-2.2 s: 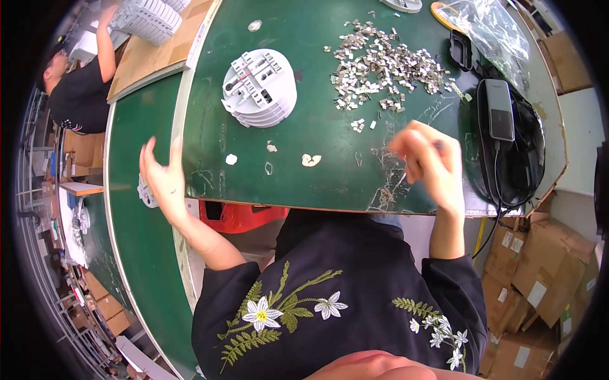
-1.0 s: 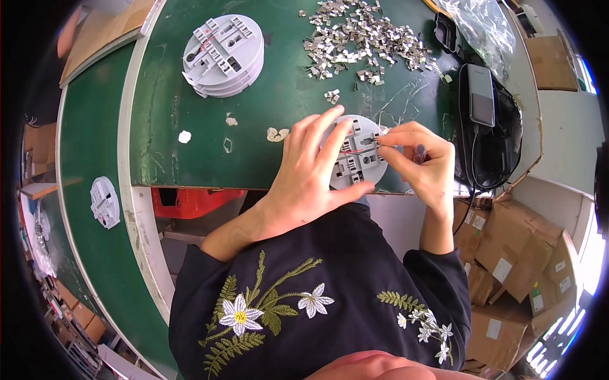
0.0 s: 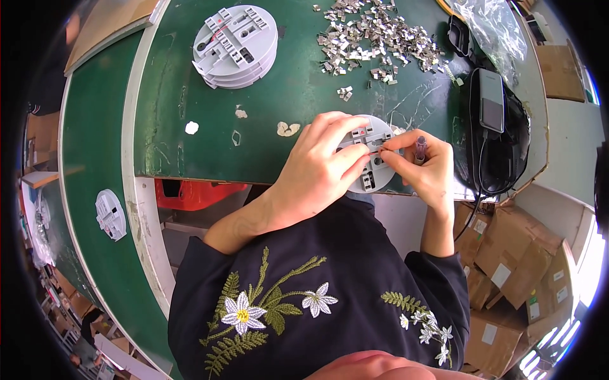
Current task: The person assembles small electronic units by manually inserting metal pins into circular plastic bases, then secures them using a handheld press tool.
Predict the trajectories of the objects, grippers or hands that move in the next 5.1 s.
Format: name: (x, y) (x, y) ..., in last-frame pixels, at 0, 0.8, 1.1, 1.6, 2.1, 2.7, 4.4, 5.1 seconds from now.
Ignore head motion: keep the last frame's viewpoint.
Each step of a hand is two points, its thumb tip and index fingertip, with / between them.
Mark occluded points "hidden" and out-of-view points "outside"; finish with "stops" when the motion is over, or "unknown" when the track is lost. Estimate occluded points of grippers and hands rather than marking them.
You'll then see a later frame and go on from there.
screwdriver with translucent purple handle: (421, 149) (414, 148) (411, 147) (390, 154) (387, 153) (377, 147) (418, 145) (434, 151)
small metal clip: (376, 152) (373, 153) (371, 152) (359, 152) (359, 151) hidden hidden hidden
left hand: (361, 159)/(366, 148) (360, 157)/(362, 152) (358, 157)/(361, 152) (345, 161)/(348, 155) unknown
right hand: (385, 156)/(386, 150) (378, 159)/(383, 153) (378, 158)/(381, 152) (373, 159)/(370, 153) (373, 158)/(368, 152) (371, 153)/(369, 148) (416, 108)/(402, 159) (454, 123)/(424, 168)

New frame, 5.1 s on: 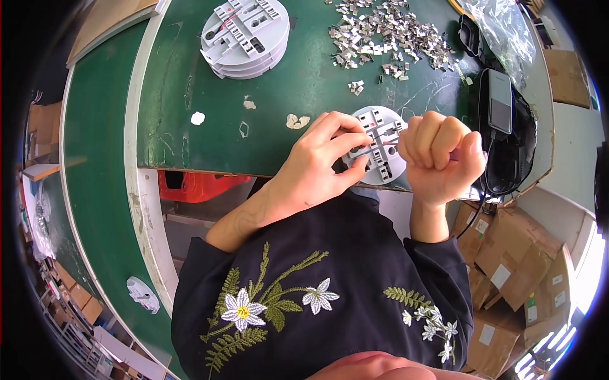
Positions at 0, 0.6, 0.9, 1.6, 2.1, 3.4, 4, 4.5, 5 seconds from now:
screwdriver with translucent purple handle: (447, 150) (437, 147) (427, 148) (426, 142) (478, 127) (424, 147) (424, 146) (399, 151) (384, 159)
small metal clip: hidden hidden hidden hidden hidden (389, 135) (388, 137) (375, 139) (369, 142)
left hand: (359, 160)/(369, 144) (358, 162)/(368, 146) (359, 160)/(369, 145) (351, 158)/(372, 140) (365, 157)/(379, 140) (377, 143)/(382, 135) (380, 147)/(382, 141) (366, 149)/(367, 143) (360, 147)/(361, 141)
right hand: (468, 123)/(436, 167) (448, 118)/(424, 163) (429, 117)/(413, 162) (417, 127)/(416, 162) (445, 97)/(440, 112) (395, 146)/(395, 136) (395, 145)/(395, 140) (390, 149)/(385, 143) (386, 154)/(375, 144)

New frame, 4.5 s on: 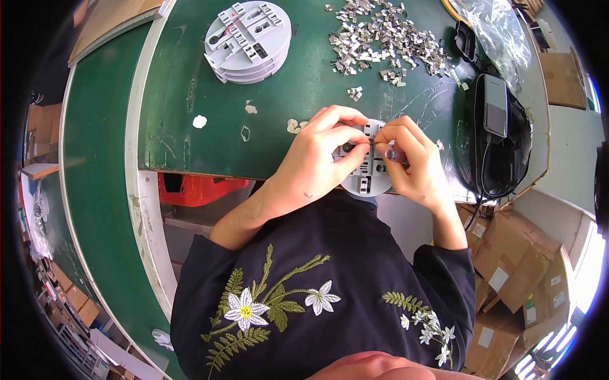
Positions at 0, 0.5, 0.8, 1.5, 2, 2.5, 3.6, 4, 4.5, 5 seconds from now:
round gray plastic base: (366, 157) (363, 156) (362, 159) (373, 159) (371, 159) (367, 157) (368, 161) (204, 126) (102, 112) (102, 112)
round gray plastic base: (247, 37) (247, 37) (247, 37) (247, 37) (247, 37) (247, 37) (247, 37) (247, 37) (248, 34) (334, 135)
screwdriver with translucent purple handle: (396, 155) (381, 163) (380, 171) (451, 123) (429, 134) (418, 141) (414, 136) (469, 194) (427, 127) (378, 97)
left hand: (363, 152)/(364, 146) (357, 151)/(358, 145) (357, 151)/(359, 144) (365, 149)/(371, 147) (356, 161)/(366, 131) (356, 165)/(368, 131) (358, 193)/(368, 121) (231, 157)/(176, 95) (256, 64)/(209, 14) (334, 169)/(326, 82)
right hand: (387, 152)/(382, 147) (382, 158)/(372, 148) (383, 163)/(369, 150) (427, 119)/(423, 138) (439, 110)/(424, 152) (400, 117)/(397, 154) (404, 125)/(397, 154) (468, 201)/(447, 210) (397, 121)/(396, 129) (371, 101)/(365, 92)

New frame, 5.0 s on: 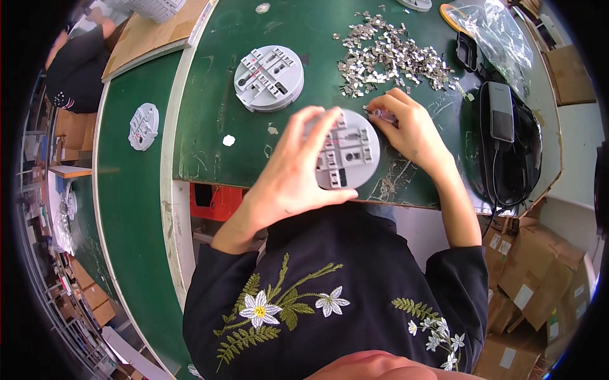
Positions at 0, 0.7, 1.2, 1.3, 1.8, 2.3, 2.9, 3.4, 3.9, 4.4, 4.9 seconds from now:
round gray plastic base: (341, 150) (374, 158) (374, 151) (373, 153) (372, 161) (375, 154) (364, 166) stops
screwdriver with translucent purple handle: (385, 116) (424, 156) (420, 161) (419, 163) (417, 173) (417, 161) (394, 170) (380, 168) (379, 165) (438, 154) (443, 155)
small metal clip: (366, 110) (390, 149) (387, 150) (387, 150) (385, 157) (385, 151) (370, 160) (367, 160) hidden hidden hidden
left hand: (346, 182)/(333, 104) (375, 173)/(378, 145) (373, 156)/(377, 147) (373, 156)/(376, 148) (370, 161)/(375, 153) (375, 155)/(378, 148) (359, 167)/(362, 157) (357, 167)/(359, 157) (357, 164)/(360, 154) (360, 162)/(367, 156) (360, 163)/(367, 159)
right hand: (380, 120)/(373, 112) (398, 158)/(397, 151) (393, 160)/(396, 154) (393, 161)/(396, 156) (390, 169)/(394, 166) (390, 162)/(394, 156) (384, 167)/(380, 161) (385, 172)/(374, 161) (384, 169)/(375, 160) (406, 157)/(414, 167) (418, 153)/(427, 174)

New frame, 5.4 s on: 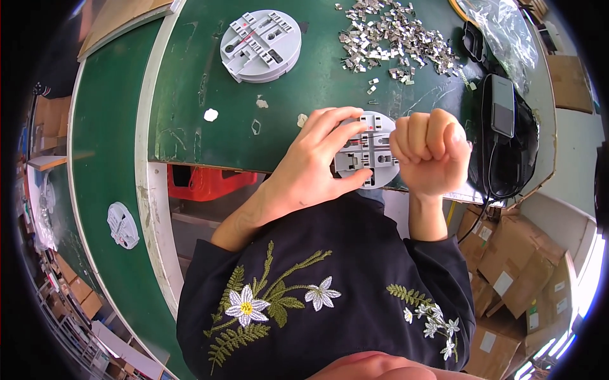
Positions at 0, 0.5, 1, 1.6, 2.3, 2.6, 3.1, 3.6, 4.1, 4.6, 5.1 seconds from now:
round gray plastic base: (367, 150) (367, 151) (367, 153) (370, 151) (369, 152) (370, 154) (368, 152) (358, 154) (355, 154) (360, 152) (365, 155)
screwdriver with translucent purple handle: (440, 146) (421, 155) (431, 147) (465, 120) (423, 115) (425, 115) (414, 131) (388, 157) (385, 167) (446, 120) (415, 125)
small metal clip: hidden hidden hidden hidden (377, 117) (378, 128) (369, 134) (357, 144) hidden hidden hidden
left hand: (361, 166)/(368, 132) (360, 171)/(369, 127) (362, 171)/(368, 128) (370, 160)/(375, 132) (366, 143)/(369, 134) (368, 143)/(371, 136) (359, 144)/(363, 135) (346, 148)/(351, 140) (342, 148)/(348, 142) (359, 172)/(359, 127) (367, 184)/(368, 123)
right hand: (445, 124)/(440, 159) (412, 154)/(416, 173) (417, 134)/(419, 162) (438, 96)/(432, 120) (388, 123)/(382, 119) (385, 129)/(382, 127) (380, 141)/(377, 139) (370, 148)/(366, 144) (364, 152)/(356, 144) (402, 104)/(400, 130) (406, 92)/(410, 138)

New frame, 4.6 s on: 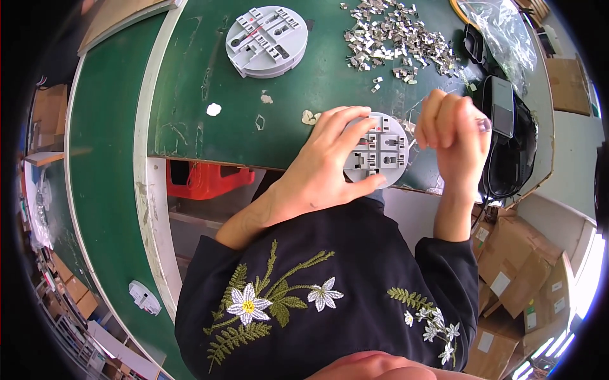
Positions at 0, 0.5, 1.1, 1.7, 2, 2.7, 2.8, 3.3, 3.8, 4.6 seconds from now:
round gray plastic base: (375, 150) (379, 152) (381, 157) (319, 101) (343, 99) (348, 102) (348, 103) (351, 105) (378, 161) (124, 118)
screwdriver with translucent purple handle: (462, 128) (433, 131) (442, 150) (427, 293) (426, 295) (429, 294) (425, 290) (426, 281) (433, 205) (423, 183)
left hand: (372, 169)/(376, 126) (379, 180)/(383, 122) (378, 186)/(386, 126) (274, 119)/(311, 66) (239, 80)/(322, 56) unknown
right hand: (423, 110)/(418, 134) (428, 100)/(427, 142) (442, 122)/(436, 156) (414, 319)/(408, 319) (412, 327)/(410, 322) (421, 317)/(421, 312) (417, 320)/(415, 314) (421, 317)/(414, 310) (383, 190)/(396, 181) (384, 168)/(391, 170)

